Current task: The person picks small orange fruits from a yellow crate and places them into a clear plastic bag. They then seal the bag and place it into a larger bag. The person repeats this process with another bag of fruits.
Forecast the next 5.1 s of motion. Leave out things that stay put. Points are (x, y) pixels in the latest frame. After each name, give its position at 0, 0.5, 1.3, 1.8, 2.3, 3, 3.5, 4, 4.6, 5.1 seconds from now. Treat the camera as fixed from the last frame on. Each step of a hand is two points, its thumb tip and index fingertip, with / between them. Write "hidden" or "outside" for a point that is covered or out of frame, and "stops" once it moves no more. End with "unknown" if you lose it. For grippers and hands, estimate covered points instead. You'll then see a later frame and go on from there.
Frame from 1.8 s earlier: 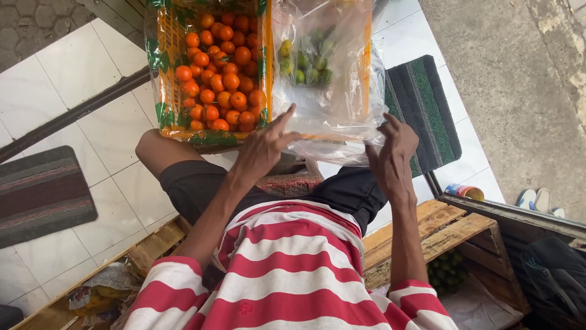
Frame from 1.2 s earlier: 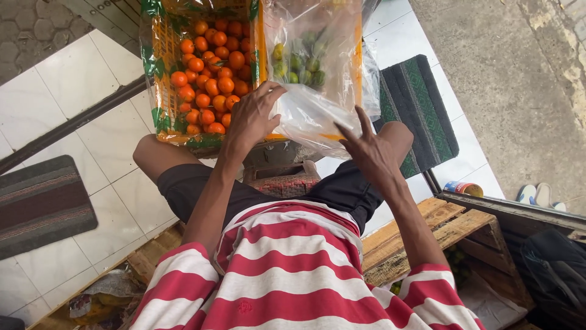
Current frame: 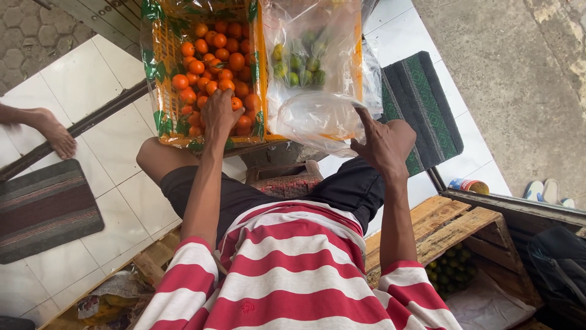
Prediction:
clear plastic zip bag: (319, 123) (316, 123) (319, 124) (316, 117) (313, 115) (312, 115) (308, 114) (310, 115) (307, 113) (313, 111)
small orange fruit: (235, 104) (236, 91) hidden hidden (282, 95) stops
small orange fruit: hidden hidden hidden hidden (224, 84) (226, 84) (240, 78) (311, 113) (313, 107) (313, 107)
left hand: (242, 108)/(232, 97) (244, 95)/(232, 87) (301, 118)/(302, 112) (301, 116)/(299, 116) (254, 90)/(251, 91) (232, 89)/(218, 78) (252, 86)/(238, 70) (315, 124)/(312, 105) (321, 113)/(312, 101) (311, 115)/(312, 100)
right hand: (347, 143)/(357, 108) (349, 143)/(353, 109) (344, 141)/(341, 105) (345, 141)/(337, 106) (346, 139)/(338, 104) (344, 138)/(334, 104) (343, 136)/(334, 102) (339, 137)/(331, 102) (332, 132)/(318, 104) (337, 126)/(331, 111)

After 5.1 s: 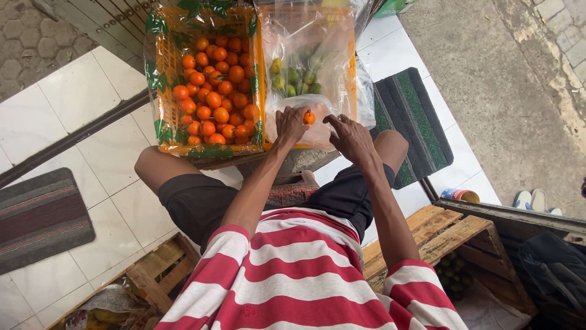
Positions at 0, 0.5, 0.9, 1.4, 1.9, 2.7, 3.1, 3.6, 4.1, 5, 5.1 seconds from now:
clear plastic zip bag: (309, 121) (308, 115) (305, 113) (298, 115) stops
small orange fruit: (309, 117) (296, 117) stops
small orange fruit: hidden hidden hidden hidden (221, 113) (221, 109) (228, 99) (317, 117) (313, 119) (298, 116) (298, 116)
left hand: (307, 126)/(308, 112) (283, 111)/(280, 108) (281, 114)/(276, 113) (251, 92)/(248, 88) (223, 120)/(217, 107) (225, 116)/(218, 101) (233, 107)/(220, 93) (317, 126)/(317, 110) (311, 126)/(311, 113) (188, 119)/(190, 112) (184, 119)/(187, 113)
right hand: (332, 136)/(327, 122) (340, 123)/(329, 123) (331, 118)/(327, 114) (326, 118)/(333, 107) (334, 116)/(333, 105) (330, 111)/(335, 99) (336, 111)/(342, 98) (389, 121)/(393, 113) (380, 122)/(384, 115) (252, 138)/(252, 128) (238, 144)/(233, 131)

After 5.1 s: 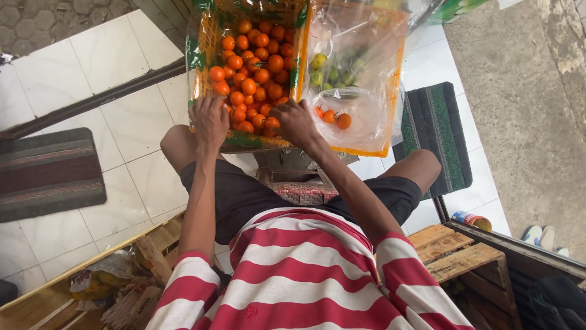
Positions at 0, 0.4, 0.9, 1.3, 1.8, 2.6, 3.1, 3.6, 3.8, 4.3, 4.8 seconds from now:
clear plastic zip bag: (341, 116) (341, 116) (341, 116) (341, 116) (341, 116) (341, 116) (341, 116) (341, 116) (341, 116) (334, 96) (331, 94)
small orange fruit: (272, 123) (262, 107) (333, 91) hidden hidden (354, 103) stops
small orange fruit: hidden hidden hidden (273, 93) (273, 93) (273, 93) (281, 92) (280, 84) (337, 80) (347, 86) (336, 81)
left hand: (223, 104)/(226, 98) (213, 98)/(218, 96) (213, 101)/(214, 97) (202, 96)/(200, 86) (205, 93)/(203, 81) (206, 89)/(210, 78) (199, 87)/(205, 73) (209, 72)/(207, 62) (296, 62)/(293, 54) (315, 87)/(328, 77) (313, 89)/(331, 69)
right hand: (276, 129)/(271, 116) (268, 109)/(263, 107) (325, 103)/(332, 82) (347, 101)/(346, 98) (347, 108)/(347, 95) (307, 92)/(302, 84) (274, 98)/(274, 97) (276, 95)/(273, 77) (337, 71)/(330, 73) (339, 93)/(348, 82) (328, 90)/(336, 84)

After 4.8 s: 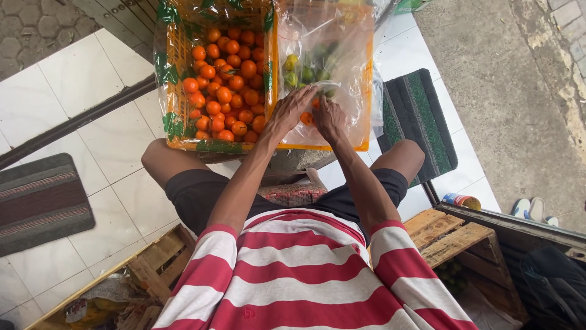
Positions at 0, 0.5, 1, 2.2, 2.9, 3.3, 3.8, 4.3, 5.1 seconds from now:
clear plastic zip bag: (314, 115) (315, 113) (321, 117) (327, 121) (327, 122) (328, 123) (326, 125) (330, 128) (331, 133)
small orange fruit: (316, 103) (314, 108) (324, 116) stops
left hand: (296, 108)/(315, 90) (295, 101)/(302, 85) (293, 116)/(290, 113) (302, 116)/(293, 113) (303, 119)/(295, 113) (304, 122)/(296, 115) (284, 119)/(284, 113) (281, 122)/(281, 117) (290, 124)/(282, 121)
right hand: (312, 111)/(320, 105) (318, 115)/(320, 110) (351, 120)/(363, 112) (368, 121)/(369, 119) (356, 127)/(367, 124) (366, 132)/(367, 131) (366, 126)/(378, 130) (383, 135)/(387, 132) (381, 136)/(380, 146)

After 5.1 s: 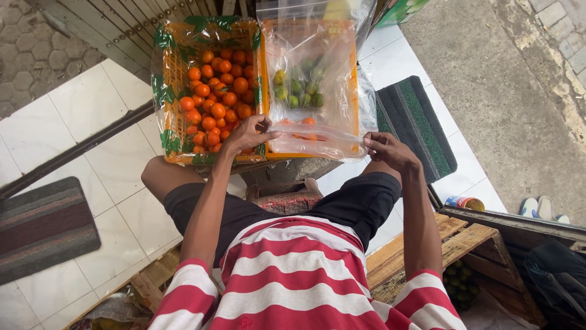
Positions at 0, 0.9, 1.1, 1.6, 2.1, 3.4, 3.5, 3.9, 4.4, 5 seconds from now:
clear plastic zip bag: (316, 139) (316, 138) (314, 137) (323, 135) (323, 137) (326, 122) (326, 122) (325, 120) (326, 125) (320, 129)
left hand: (277, 133)/(270, 131) (273, 132)/(274, 131) (280, 134)/(274, 133) (271, 129)/(269, 129) (280, 133)/(272, 126) (287, 126)/(279, 117) (286, 125)/(278, 117) (288, 122)/(279, 114) (287, 123)/(279, 120) (275, 117)/(276, 118)
right hand: (363, 139)/(364, 148) (361, 146)/(366, 144) (356, 146)/(364, 144) (374, 142)/(380, 144) (367, 139)/(370, 133) (374, 130)/(375, 121) (373, 128)/(375, 119) (373, 130)/(375, 120) (370, 126)/(380, 125) (371, 127)/(372, 124)

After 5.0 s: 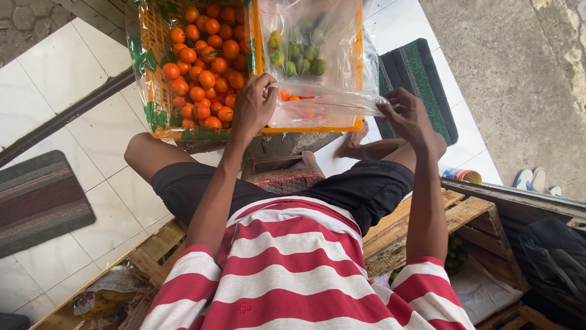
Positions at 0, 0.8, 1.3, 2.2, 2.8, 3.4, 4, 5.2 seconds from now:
left hand: (271, 91)/(272, 92) (285, 97)/(279, 94) (277, 84)/(273, 70) (275, 95)/(270, 95) (278, 100)/(276, 99) (272, 90)/(272, 82) (279, 94)/(284, 91) (279, 101)/(270, 96)
right hand: (380, 103)/(381, 99) (382, 110)/(385, 103) (381, 119)/(385, 110) (378, 103)/(389, 108) (379, 95)/(380, 93) (388, 108)/(386, 98) (396, 95)/(400, 92) (380, 120)/(386, 116)

